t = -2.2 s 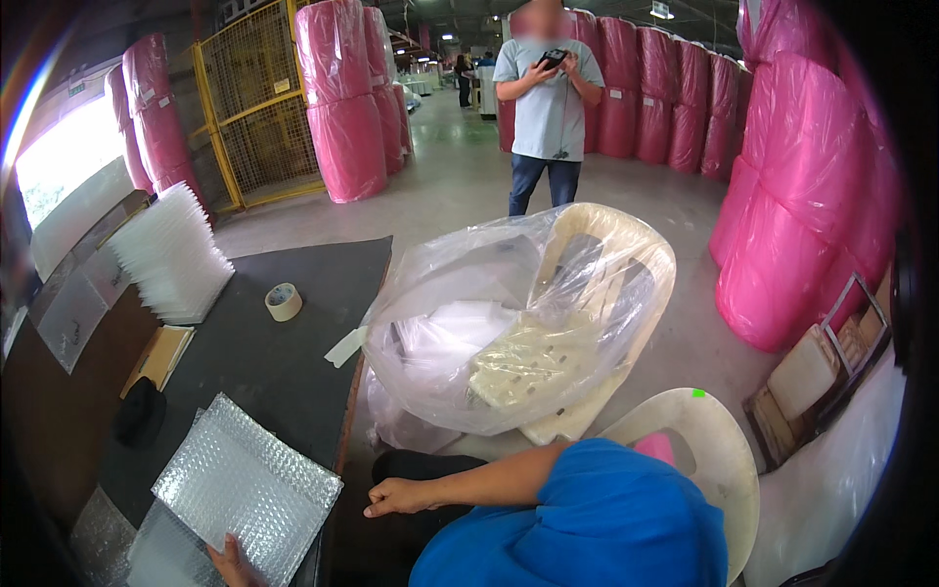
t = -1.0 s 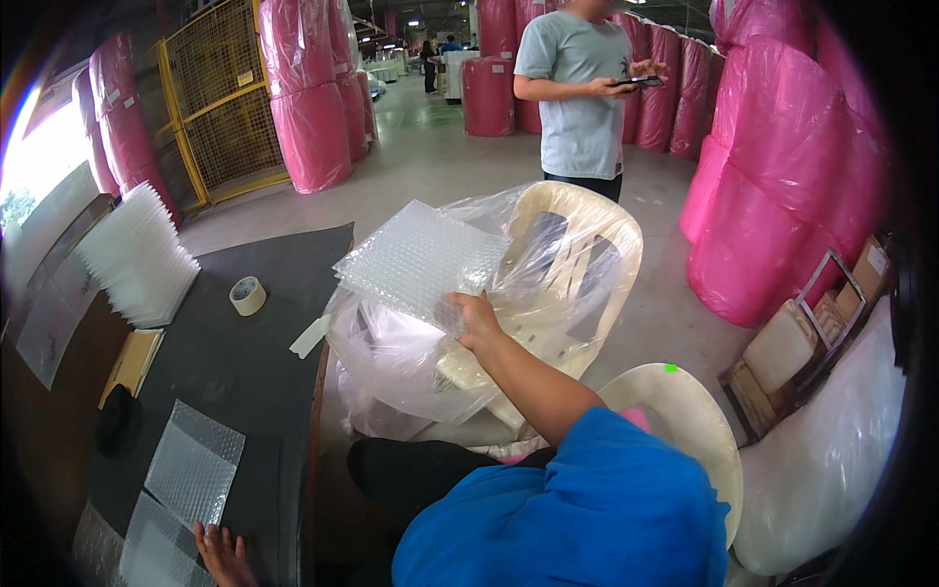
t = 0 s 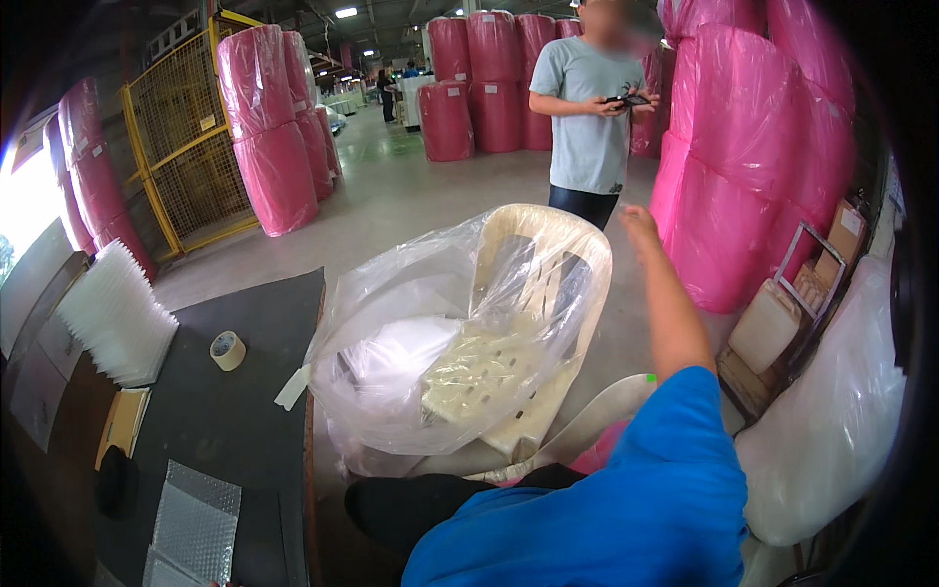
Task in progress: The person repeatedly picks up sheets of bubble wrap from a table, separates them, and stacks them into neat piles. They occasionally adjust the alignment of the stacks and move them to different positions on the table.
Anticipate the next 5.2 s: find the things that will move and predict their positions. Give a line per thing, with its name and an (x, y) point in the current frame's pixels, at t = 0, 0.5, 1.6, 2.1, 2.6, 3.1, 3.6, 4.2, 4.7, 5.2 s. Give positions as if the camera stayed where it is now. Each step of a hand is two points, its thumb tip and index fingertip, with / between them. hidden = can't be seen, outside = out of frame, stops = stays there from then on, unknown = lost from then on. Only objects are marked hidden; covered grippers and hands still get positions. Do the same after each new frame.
large clear plastic bag: (437, 338) (437, 338) (437, 338) (437, 338) (450, 330) (461, 318) (464, 332) (473, 328) (437, 347) (437, 347)
left hand: outside/(215, 582) outside/(213, 583) outside outside stops
right hand: (617, 215)/(625, 208) (619, 269)/(626, 269) (618, 257)/(619, 264) (567, 300)/(570, 281) (587, 322)/(586, 322) (623, 271)/(625, 270) (636, 255)/(652, 250) (645, 214)/(655, 210) (520, 233)/(530, 175) (449, 255)/(435, 213)

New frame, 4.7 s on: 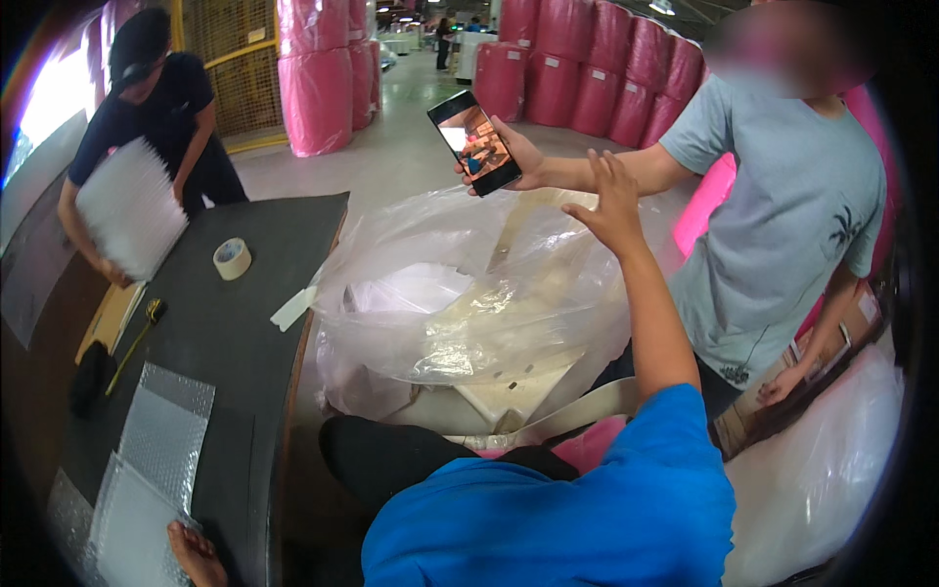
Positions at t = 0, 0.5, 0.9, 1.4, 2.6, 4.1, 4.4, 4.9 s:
right hand: (568, 205)/(594, 152) (491, 207)/(487, 162) (480, 215)/(478, 182) (477, 218)/(476, 185) (488, 203)/(490, 173) (413, 411)/(418, 396) (354, 423)/(352, 412) (208, 409)/(192, 370)

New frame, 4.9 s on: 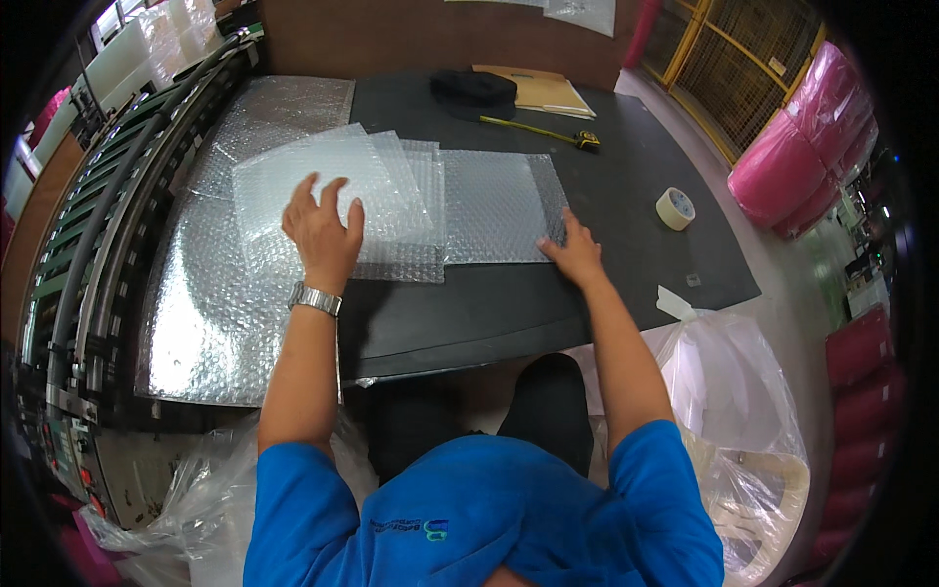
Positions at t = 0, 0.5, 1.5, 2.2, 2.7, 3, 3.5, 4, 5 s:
single bubble wrap sheet: (499, 207) (624, 232) (552, 303) hidden hidden hidden hidden hidden hidden
thick stack of bubble wrap sheets: (337, 203) (393, 202) (472, 248) (530, 302) (521, 245) (531, 206) (511, 198) (527, 223) (526, 247)
left hand: (352, 201)/(341, 181) (415, 244)/(398, 214) (414, 187)/(388, 163) (455, 305)/(438, 253) (466, 289)/(439, 224) (444, 259)/(441, 190) (385, 231)/(400, 203) (445, 286)/(425, 192) (464, 312)/(448, 273)
right hand: (543, 244)/(567, 212) (665, 297)/(670, 277) (572, 369)/(582, 344) (575, 370)/(618, 322) (609, 275)/(627, 230) (611, 235)/(621, 212) (612, 256)/(625, 215) (593, 254)/(599, 233) (594, 295)/(600, 255)

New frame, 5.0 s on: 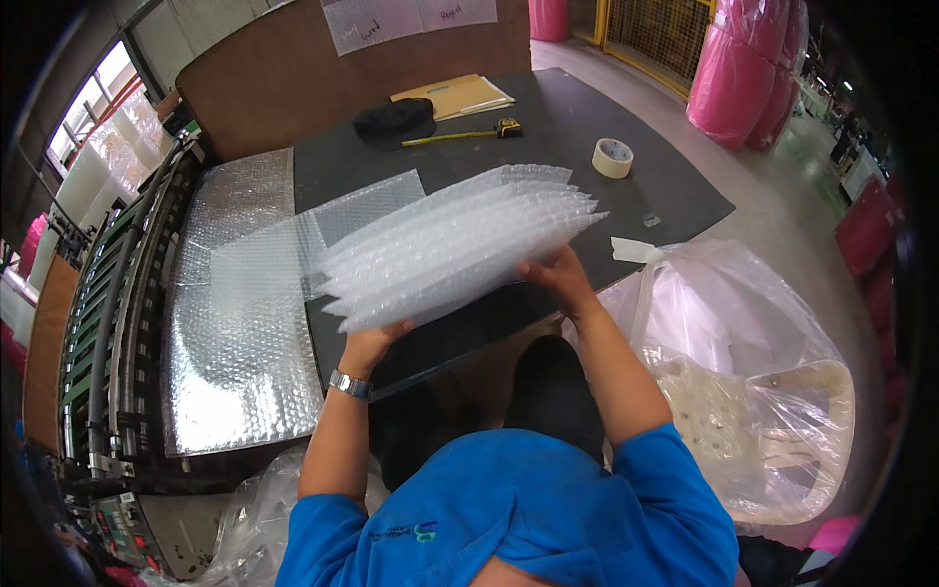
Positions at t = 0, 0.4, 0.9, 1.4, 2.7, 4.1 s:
thick stack of bubble wrap sheets: (458, 247) (449, 237) (467, 229) (316, 259) (194, 307) (213, 283)
left hand: (413, 321)/(395, 292) (407, 318)/(381, 267) (421, 301)/(383, 266) (300, 344)/(268, 319) (232, 381)/(194, 397) (200, 364)/(226, 329)
right hand: (522, 268)/(526, 229) (522, 261)/(543, 197) (530, 251)/(544, 211) (517, 258)/(511, 247) (523, 264)/(524, 264) (517, 267)/(516, 268)

